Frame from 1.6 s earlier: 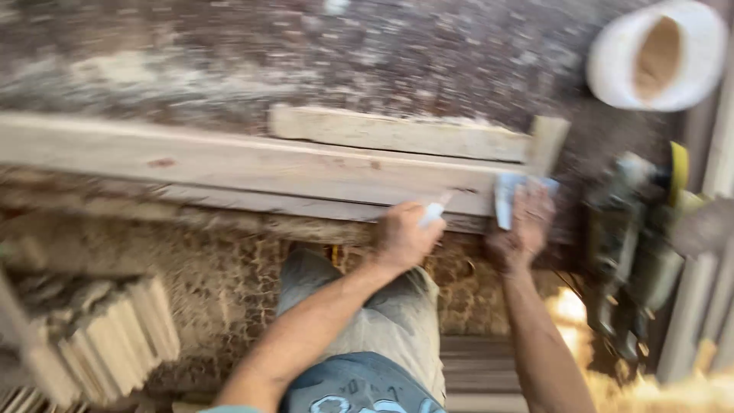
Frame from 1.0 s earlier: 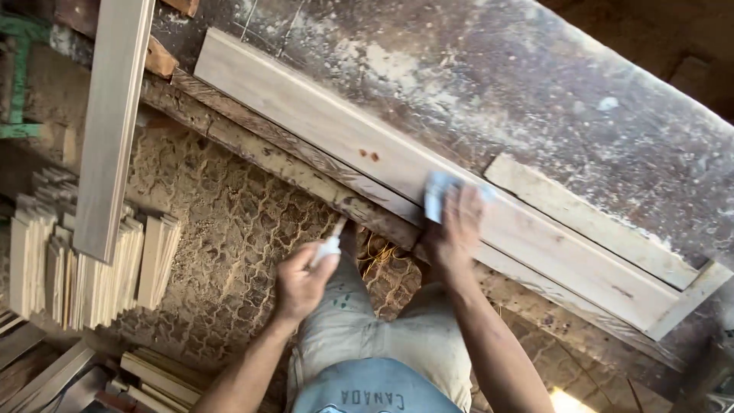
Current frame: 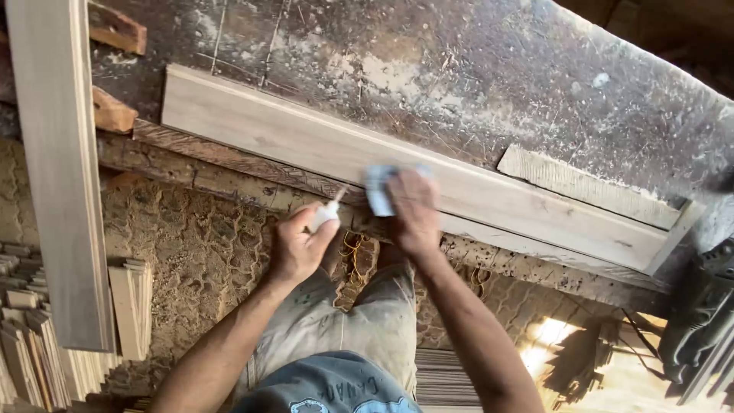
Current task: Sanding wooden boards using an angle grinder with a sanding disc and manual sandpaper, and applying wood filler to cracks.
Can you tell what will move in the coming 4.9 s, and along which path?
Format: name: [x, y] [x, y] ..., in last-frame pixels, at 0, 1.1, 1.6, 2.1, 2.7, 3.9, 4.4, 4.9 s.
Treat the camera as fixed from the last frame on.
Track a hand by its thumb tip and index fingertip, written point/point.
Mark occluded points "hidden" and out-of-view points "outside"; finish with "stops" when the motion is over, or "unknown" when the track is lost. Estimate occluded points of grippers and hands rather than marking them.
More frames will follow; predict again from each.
small white glue bottle: [326, 213] [354, 202] [333, 214] [203, 252] [213, 259] [217, 151] [207, 167] [151, 250]
light blue square scraper: [390, 187] [513, 203] [535, 200] [350, 179] [304, 175] [452, 183] [472, 182] [226, 142]
left hand: [334, 219]/[331, 215] [365, 204]/[356, 213] [343, 218]/[341, 221] [206, 258]/[209, 250] [221, 262]/[221, 254] [223, 149]/[227, 155] [213, 166]/[219, 175] [158, 256]/[157, 247]
right hand: [398, 211]/[388, 178] [496, 219]/[514, 196] [506, 212]/[515, 191] [373, 205]/[349, 170] [317, 200]/[301, 165] [440, 207]/[458, 180] [462, 202]/[480, 179] [252, 163]/[222, 127]

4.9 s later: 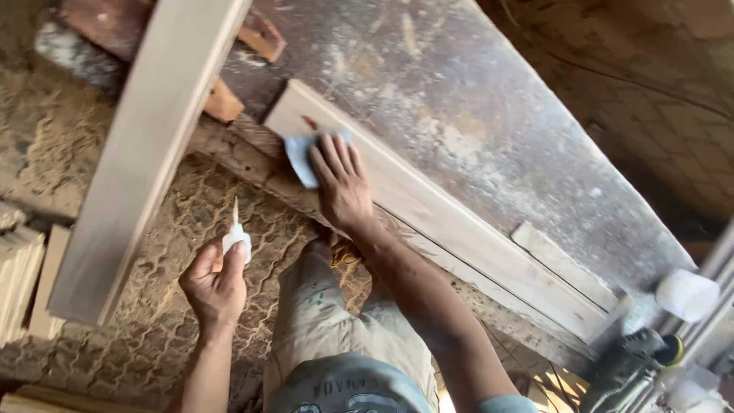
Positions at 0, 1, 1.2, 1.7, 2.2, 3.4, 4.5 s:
small white glue bottle: [236, 240] [230, 227] [185, 200] [204, 174] [256, 153] [277, 162] [685, 291]
light blue square scraper: [312, 156] [329, 156] [301, 149] [299, 157] [345, 188] [357, 185] [641, 311]
left hand: [242, 246]/[241, 238] [235, 233]/[233, 225] [194, 209]/[192, 198] [210, 184]/[206, 168] [265, 155]/[263, 153] [280, 177]/[280, 165] [676, 291]/[694, 283]
right hand: [326, 180]/[315, 143] [324, 183]/[323, 140] [305, 167]/[294, 131] [308, 178]/[293, 137] [351, 208]/[341, 172] [358, 213]/[369, 177] [621, 371]/[656, 384]

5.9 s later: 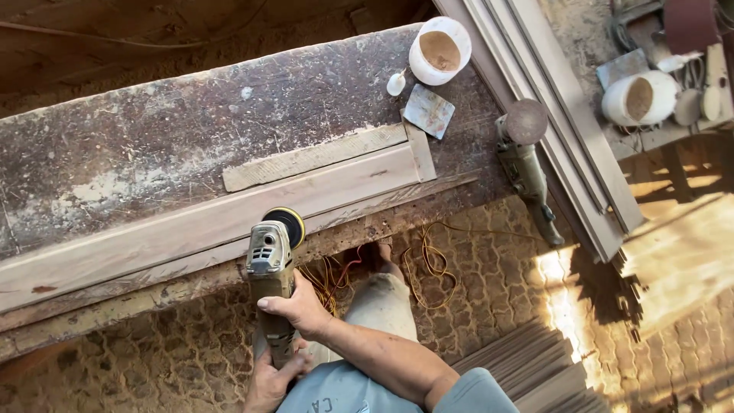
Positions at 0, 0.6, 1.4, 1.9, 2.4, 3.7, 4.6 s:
angle grinder with yellow-rimmed disc: [273, 281] [365, 232] [394, 212] [318, 239] [317, 239] [133, 292] [191, 288]
left hand: [303, 362]/[300, 342] [383, 285]/[385, 293] [401, 258]/[397, 268] [328, 287]/[341, 297] [330, 286]/[342, 304] [69, 372]/[116, 367] [180, 347]/[195, 360]
right hand: [264, 303]/[269, 277] [370, 234]/[360, 228] [399, 219]/[394, 208] [315, 247]/[313, 232] [312, 253]/[315, 236] [76, 332]/[96, 324] [133, 317]/[148, 290]

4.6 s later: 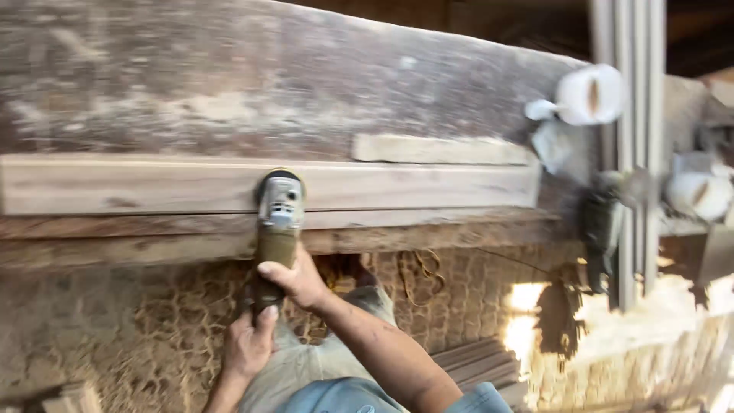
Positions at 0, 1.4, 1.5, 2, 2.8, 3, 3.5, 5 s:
angle grinder with yellow-rimmed disc: [276, 241] [121, 244] [210, 241] [526, 229] [363, 255] [449, 240] [473, 237] [82, 259]
left hand: [272, 304]/[276, 319] [138, 316]/[163, 330] [219, 307]/[232, 326] [514, 264]/[482, 274] [357, 317]/[360, 329] [436, 294]/[426, 303] [473, 287]/[458, 293] [89, 340]/[128, 339]
right hand: [264, 266]/[268, 238] [97, 282]/[109, 258] [201, 269]/[209, 238] [526, 235]/[510, 224] [373, 282]/[371, 260] [460, 260]/[445, 246] [488, 253]/[475, 238] [28, 303]/[58, 289]

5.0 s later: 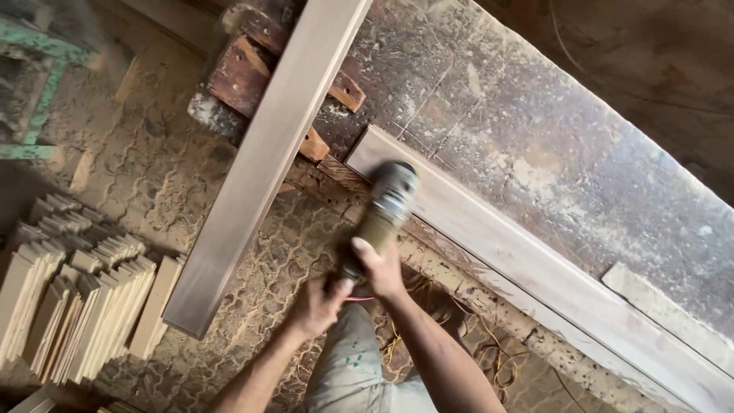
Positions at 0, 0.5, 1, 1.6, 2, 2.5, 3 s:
angle grinder with yellow-rimmed disc: [378, 223] [432, 279] [419, 268] outside [550, 345] [343, 214] [627, 397]
left hand: [342, 284]/[344, 294] [383, 329]/[388, 330] [382, 331]/[375, 344] outside [512, 396]/[489, 395] [338, 264]/[343, 275] outside
right hand: [355, 241]/[354, 234] [418, 295]/[413, 281] [411, 293]/[402, 278] outside [539, 364]/[523, 344] [338, 233]/[345, 216] outside/[613, 389]

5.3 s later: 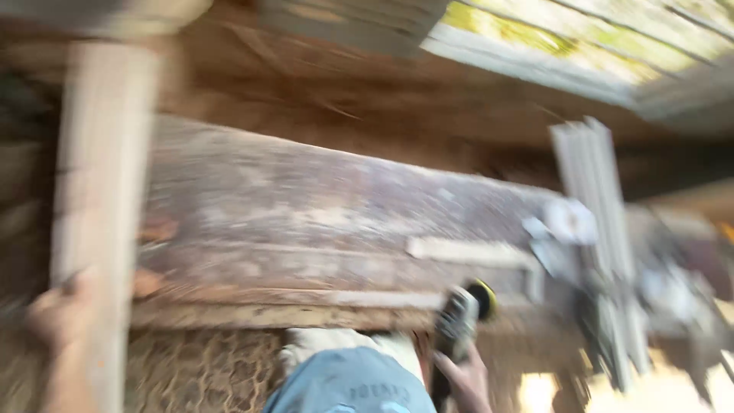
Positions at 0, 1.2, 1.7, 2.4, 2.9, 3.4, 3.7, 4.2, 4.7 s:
angle grinder with yellow-rimmed disc: [455, 333] hidden hidden [408, 375] outside outside outside outside outside
pale wooden board with knots: [103, 229] hidden hidden [267, 392] stops
grey-brown wooden board: [614, 229] [588, 223] [598, 258] [584, 256] [367, 273] [338, 280] [355, 259] [378, 253] [345, 268]
right hand: [439, 356]/[447, 337] [624, 337]/[643, 333] [641, 332]/[638, 340] [636, 346]/[639, 353] [496, 289]/[502, 286] [478, 266]/[490, 270] [484, 255]/[495, 256] [412, 274]/[412, 252] [368, 276]/[366, 256]

